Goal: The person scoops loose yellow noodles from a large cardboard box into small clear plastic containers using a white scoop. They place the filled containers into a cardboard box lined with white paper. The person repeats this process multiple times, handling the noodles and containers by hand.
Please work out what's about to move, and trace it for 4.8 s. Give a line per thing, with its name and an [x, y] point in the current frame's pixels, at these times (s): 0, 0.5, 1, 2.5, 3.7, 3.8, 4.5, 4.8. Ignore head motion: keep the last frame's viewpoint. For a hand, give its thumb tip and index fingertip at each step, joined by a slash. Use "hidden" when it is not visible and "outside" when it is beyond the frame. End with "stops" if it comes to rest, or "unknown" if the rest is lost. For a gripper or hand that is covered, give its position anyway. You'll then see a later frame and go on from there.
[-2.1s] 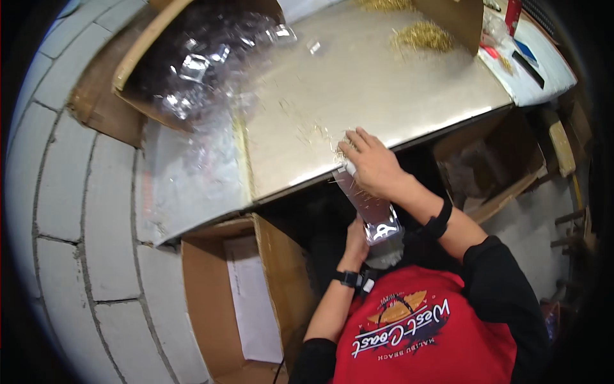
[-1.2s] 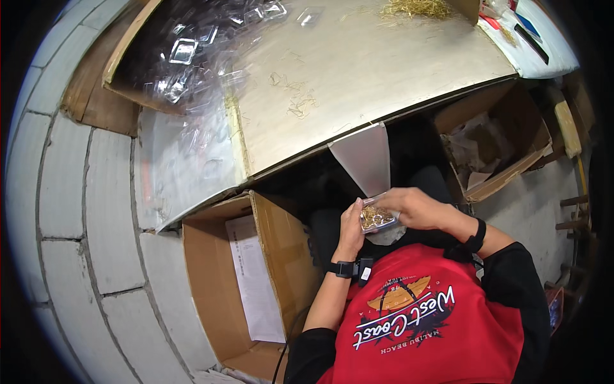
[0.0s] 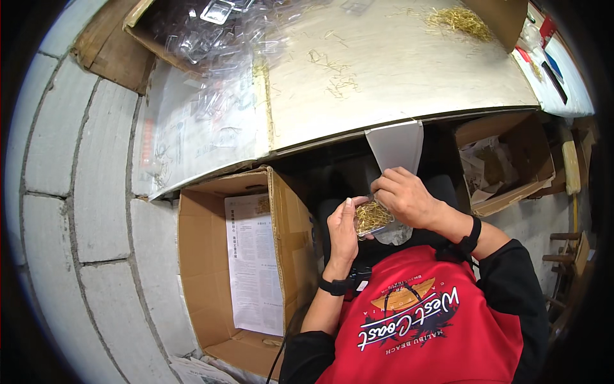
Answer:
small clear plastic container: [372, 217] [338, 169] [283, 107] [392, 200] [396, 203] [398, 202] [392, 207] [392, 199]
left hand: [348, 200]/[366, 199] [312, 141]/[331, 146] [260, 96]/[272, 104] [375, 182]/[388, 185] [376, 182]/[393, 184] [376, 182]/[392, 184] [373, 184]/[389, 183] [375, 187]/[383, 183]
right hand: [384, 205]/[382, 198] [343, 154]/[339, 146] [291, 88]/[286, 88] [361, 125]/[353, 103] [414, 203]/[405, 186] [418, 200]/[410, 182] [404, 204]/[388, 190] [414, 196]/[402, 172]

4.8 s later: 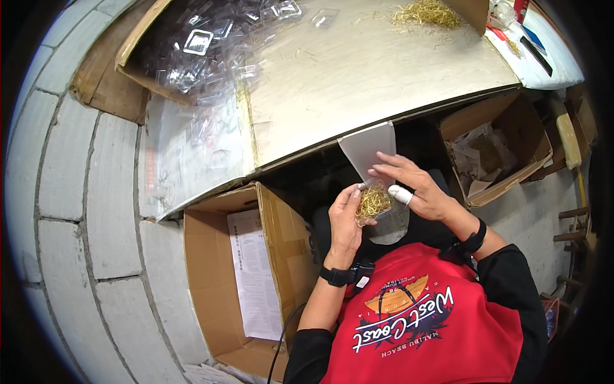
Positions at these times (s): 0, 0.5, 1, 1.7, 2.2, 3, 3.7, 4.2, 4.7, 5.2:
small clear plastic container: [373, 201] [370, 196] [374, 202] [367, 192] [370, 192] [364, 193] [329, 180] [224, 195] [248, 232] hidden
left hand: [355, 190]/[364, 185] [347, 189]/[361, 182] [356, 192]/[367, 182] [362, 206]/[356, 181] [352, 195]/[361, 180] [344, 194]/[356, 182] [300, 171]/[319, 168] [201, 196]/[214, 187] [235, 232]/[239, 232] [238, 226]/[238, 228]
right hand: [391, 195]/[375, 173] [388, 207]/[379, 176] [371, 216]/[361, 178] [397, 198]/[393, 178] [381, 220]/[377, 214] [388, 201]/[381, 191] [370, 173]/[367, 168] [324, 148]/[321, 147] [400, 137]/[396, 136] [376, 93]/[372, 90]

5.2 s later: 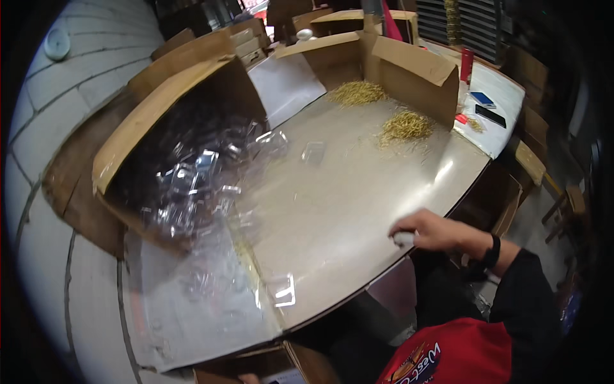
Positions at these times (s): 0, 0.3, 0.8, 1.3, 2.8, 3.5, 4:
small clear plastic container: [280, 290] [280, 290] [280, 290] [280, 290] [276, 306] [314, 306] [382, 337]
tangled clump of golden noodle-like pieces: [406, 127] [406, 127] [389, 167] [345, 159] [385, 87] [434, 128] [434, 128]
left hand: [245, 364]/[244, 366] [243, 380]/[243, 379] [230, 374]/[231, 370] outside [260, 302]/[258, 302] [304, 303]/[296, 284] [360, 333]/[371, 328]
right hand: [399, 235]/[392, 232] [384, 121]/[387, 112] [388, 159]/[397, 149] [352, 133]/[352, 137] [398, 61]/[403, 67] [354, 184]/[350, 165] [375, 198]/[368, 179]

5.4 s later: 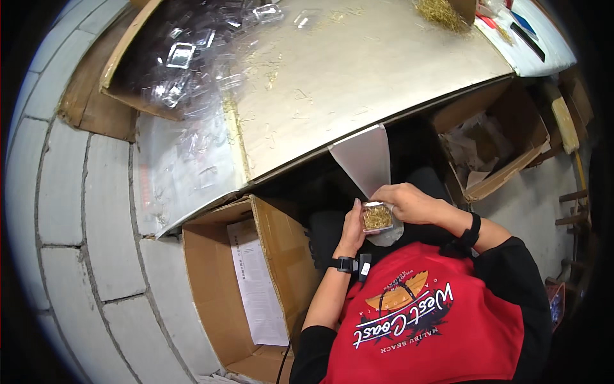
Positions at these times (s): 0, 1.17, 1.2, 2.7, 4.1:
small clear plastic container: [377, 217] [370, 208] [369, 207] [363, 215] [339, 222]
left hand: [360, 201]/[376, 206] [355, 200]/[366, 196] [351, 199]/[365, 194] [342, 199]/[360, 195] [325, 221]/[330, 211]
right hand: [390, 205]/[374, 199] [294, 139]/[275, 131] [303, 138]/[284, 129] [379, 227]/[363, 207] [287, 89]/[279, 78]

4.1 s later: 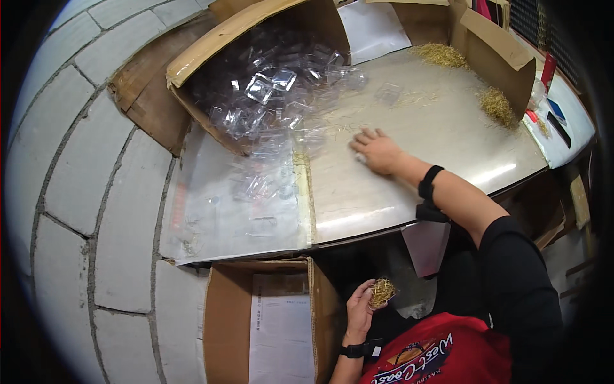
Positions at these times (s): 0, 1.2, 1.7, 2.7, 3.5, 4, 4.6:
small clear plastic container: [381, 293] [419, 286] [417, 289] [256, 290] [319, 304] hidden hidden
left hand: [368, 290]/[374, 281] [406, 270]/[417, 273] [406, 272]/[412, 269] [228, 292]/[240, 281] [307, 308]/[310, 305] [301, 309]/[306, 308] [269, 182]/[271, 184]
right hand: [360, 156]/[353, 143] [457, 269]/[452, 259] [432, 300]/[423, 284] [460, 266]/[455, 251] [452, 236]/[434, 220] [441, 135]/[437, 125] [412, 97]/[417, 86]

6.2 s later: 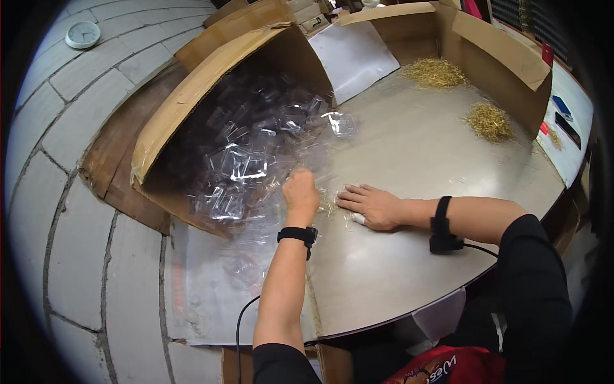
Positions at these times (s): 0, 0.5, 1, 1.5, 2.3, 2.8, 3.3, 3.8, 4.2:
small clear plastic container: hidden [298, 216] [298, 216] [298, 216] [300, 219] [321, 247] [428, 343] [442, 333] [438, 339]
small clear plastic container: hidden [373, 184] [356, 201] [358, 196] [419, 146] stops
left hand: [304, 182]/[303, 177] [359, 192]/[356, 196] [362, 209]/[365, 205] [352, 205]/[350, 208] [316, 240]/[320, 234] [337, 258]/[336, 248] [417, 332]/[429, 331] [424, 322]/[437, 319] [423, 326]/[438, 323]
right hand: [354, 219]/[340, 201] [376, 175]/[364, 178] [356, 200]/[357, 204] [370, 177]/[373, 189] [348, 222]/[342, 195] [416, 237]/[406, 212] [412, 241]/[397, 224] [448, 302]/[438, 288] [466, 331]/[455, 326]

